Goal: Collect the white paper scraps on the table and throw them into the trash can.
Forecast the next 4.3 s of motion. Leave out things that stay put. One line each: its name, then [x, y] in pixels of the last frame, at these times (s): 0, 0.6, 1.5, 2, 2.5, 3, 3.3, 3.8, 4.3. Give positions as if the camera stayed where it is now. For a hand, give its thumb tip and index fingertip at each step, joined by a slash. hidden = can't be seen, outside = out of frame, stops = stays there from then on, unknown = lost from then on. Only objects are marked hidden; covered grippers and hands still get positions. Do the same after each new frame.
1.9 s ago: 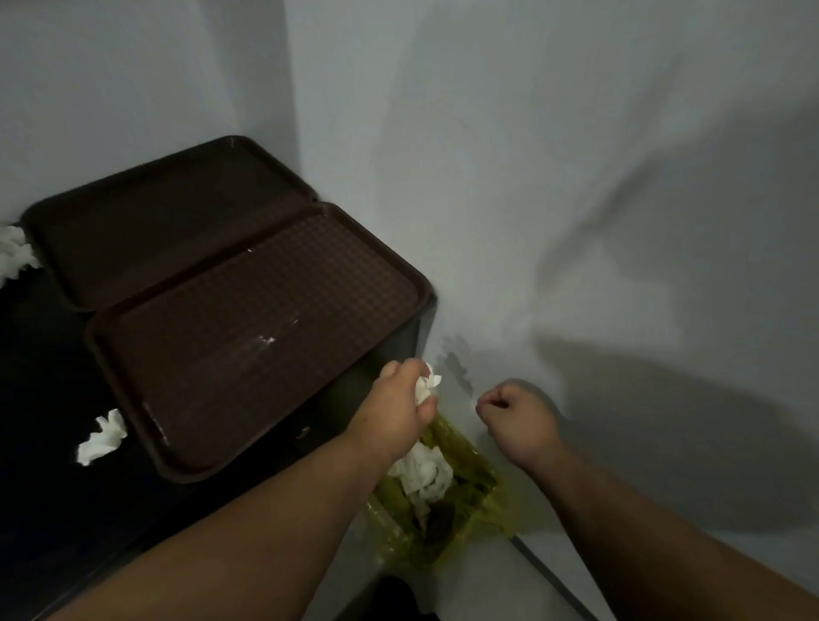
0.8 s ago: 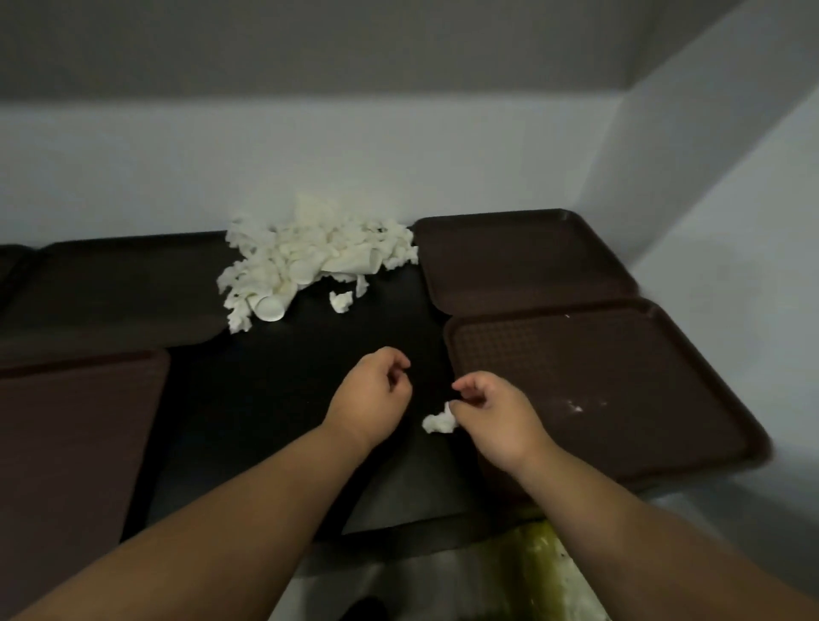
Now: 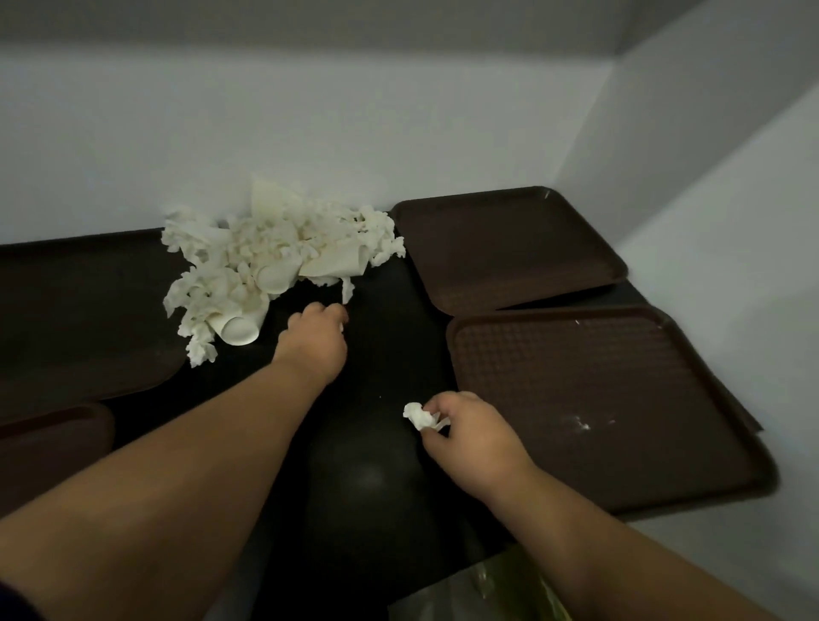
crumpled white paper scrap: [421, 416] [617, 421] [746, 582] hidden hidden hidden hidden hidden hidden
small crumpled white paper scrap: [481, 364] [595, 398] outside outside hidden hidden hidden hidden hidden
left hand: [339, 334]/[343, 313] [571, 393]/[576, 372] outside outside [791, 548]/[781, 523] [671, 448]/[677, 423] [387, 407]/[397, 384] [184, 396]/[193, 375] [227, 303]/[214, 276]
right hand: [425, 425]/[421, 404] [622, 434]/[617, 419] [797, 595]/[791, 573] [806, 559]/[797, 550] [752, 550]/[737, 543] [681, 456]/[672, 460] [483, 391]/[468, 393] [323, 370]/[313, 377] [283, 281]/[282, 269]

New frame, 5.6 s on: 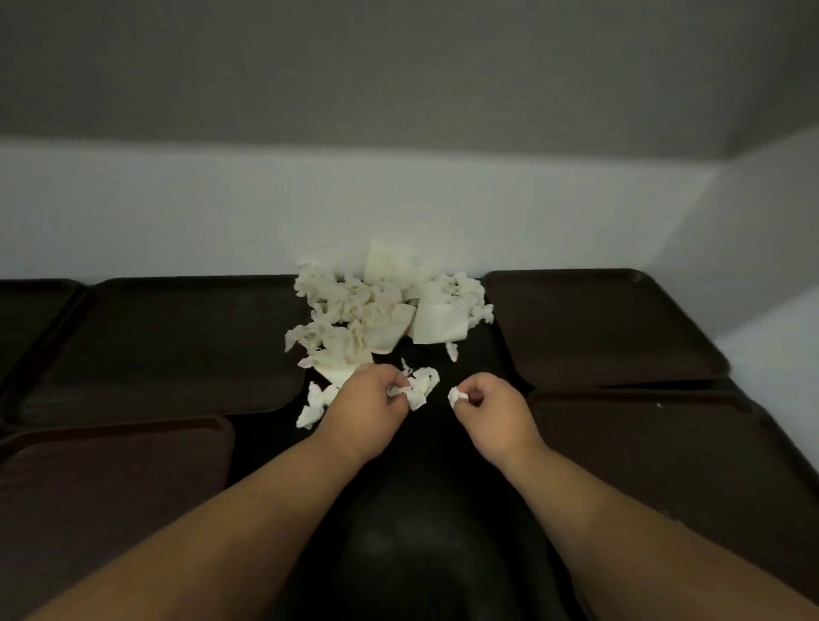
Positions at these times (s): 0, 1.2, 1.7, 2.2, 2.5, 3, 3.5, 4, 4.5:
twisted white paper scrap: [417, 385] outside outside hidden hidden hidden hidden hidden hidden
tiny white paper scrap: [457, 397] outside hidden hidden hidden hidden hidden hidden hidden
crushed white paper cup: [340, 369] [340, 369] [340, 369] [340, 369] [340, 369] [340, 369] [359, 373] [348, 368] [349, 363]
left hand: [401, 393]/[409, 389] outside outside outside [622, 504]/[637, 507] [361, 420]/[370, 415] [361, 383]/[371, 365] [367, 382]/[375, 360] [371, 372]/[370, 353]
right hand: [459, 399]/[455, 393] outside outside outside [731, 510]/[724, 508] [484, 418]/[476, 415] [461, 340]/[462, 338] [444, 317]/[464, 317] [466, 337]/[467, 342]

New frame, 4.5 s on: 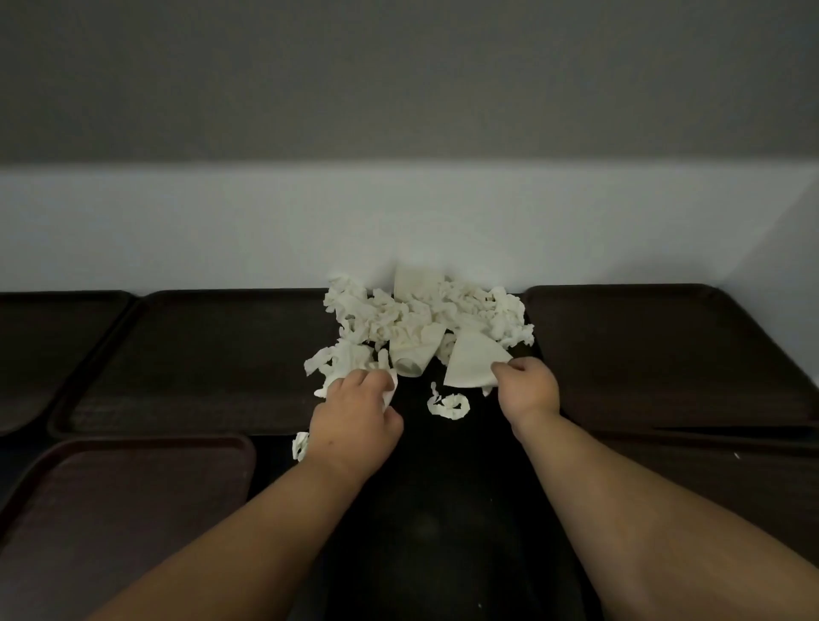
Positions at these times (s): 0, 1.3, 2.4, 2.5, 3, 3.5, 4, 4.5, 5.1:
crushed white paper cup: [376, 383] outside outside stops
flattened white paper cup: [475, 360] outside outside outside outside stops
curled white paper scrap: [448, 405] [448, 405] [448, 405] [448, 405] [448, 405] [448, 405] [448, 405] [448, 405] [469, 384]
bunch of small white paper scraps: [301, 446] [301, 446] [301, 446] [301, 446] [301, 446] [301, 446] [301, 446] [301, 446] [333, 420]
left hand: [391, 404]/[392, 383] outside outside outside outside outside [335, 555]/[309, 497] [368, 453]/[338, 402] [382, 421]/[376, 422]
right hand: [499, 366]/[500, 371] outside outside outside outside outside [452, 551]/[472, 502] [424, 439]/[469, 389] [448, 380]/[473, 367]

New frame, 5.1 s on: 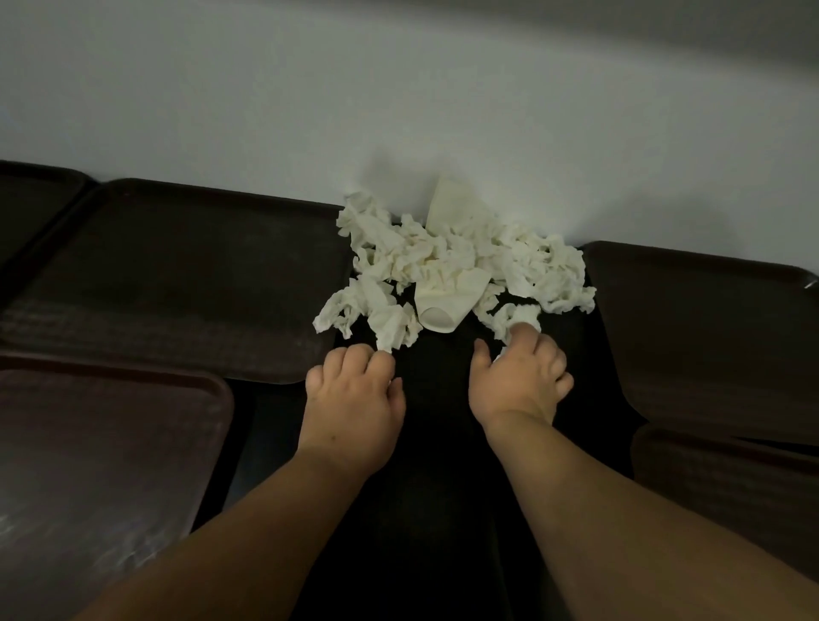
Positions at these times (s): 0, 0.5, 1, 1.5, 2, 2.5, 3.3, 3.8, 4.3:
curled white paper scrap: [504, 348] [496, 343] [688, 524] outside outside hidden hidden hidden hidden
bunch of small white paper scraps: [354, 364] [372, 349] [443, 485] outside outside outside hidden hidden hidden
left hand: [396, 382]/[388, 381] [382, 396]/[379, 403] [465, 497]/[475, 499] outside outside outside outside outside [361, 523]/[359, 463]
right hand: [483, 341]/[514, 329] [493, 359]/[495, 371] [705, 539]/[691, 527] outside outside outside outside outside [477, 522]/[506, 474]

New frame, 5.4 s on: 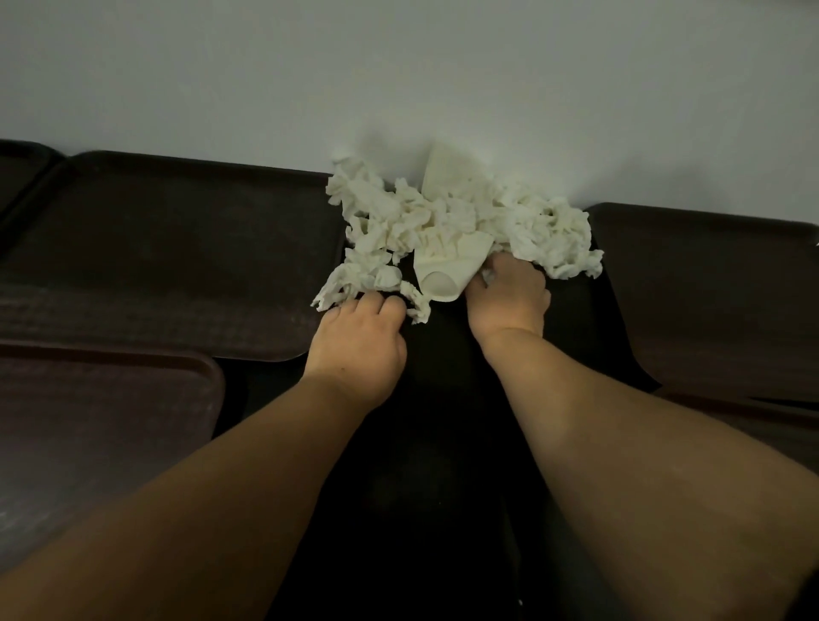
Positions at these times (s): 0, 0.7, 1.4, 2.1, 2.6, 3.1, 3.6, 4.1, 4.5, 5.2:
squashed white paper cup with tissue: [449, 265] [449, 265] [449, 265] [449, 265] [449, 265] [449, 265] [449, 265] [449, 265] [449, 265] [465, 292]
crumpled white tissue wad: [490, 273] [608, 411] outside outside stops
small white paper scrap: [374, 296] [662, 517] outside outside hidden hidden hidden hidden hidden hidden
long twisted white tissue strip: hidden hidden hidden hidden hidden hidden hidden [519, 252] [519, 252] [508, 268]
left hand: [391, 326]/[393, 314] [528, 493]/[539, 495] outside outside outside outside [770, 582]/[809, 618] [342, 389]/[358, 389] [419, 311]/[427, 305] [464, 317]/[446, 280]
right hand: [478, 267]/[481, 276] [720, 549]/[711, 550] outside outside outside outside outside [564, 428]/[558, 424] [531, 306]/[529, 299] [520, 272]/[511, 273]

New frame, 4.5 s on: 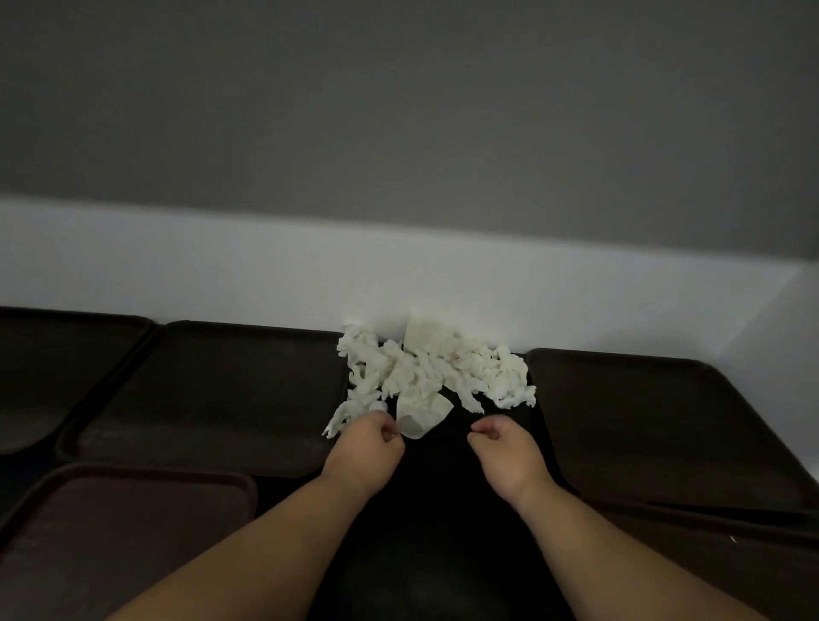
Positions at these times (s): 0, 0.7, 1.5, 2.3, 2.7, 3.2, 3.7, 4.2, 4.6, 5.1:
squashed white paper cup with tissue: [421, 412] [431, 422] [473, 433] outside outside outside outside outside outside outside
long twisted white tissue strip: [466, 392] [463, 402] [551, 448] outside outside outside hidden hidden hidden hidden
left hand: [396, 437]/[401, 433] [430, 441]/[418, 413] [468, 461]/[453, 418] outside outside outside outside outside outside outside
right hand: [470, 433]/[470, 428] [472, 404]/[467, 405] [557, 463]/[553, 463] outside outside outside outside outside outside outside

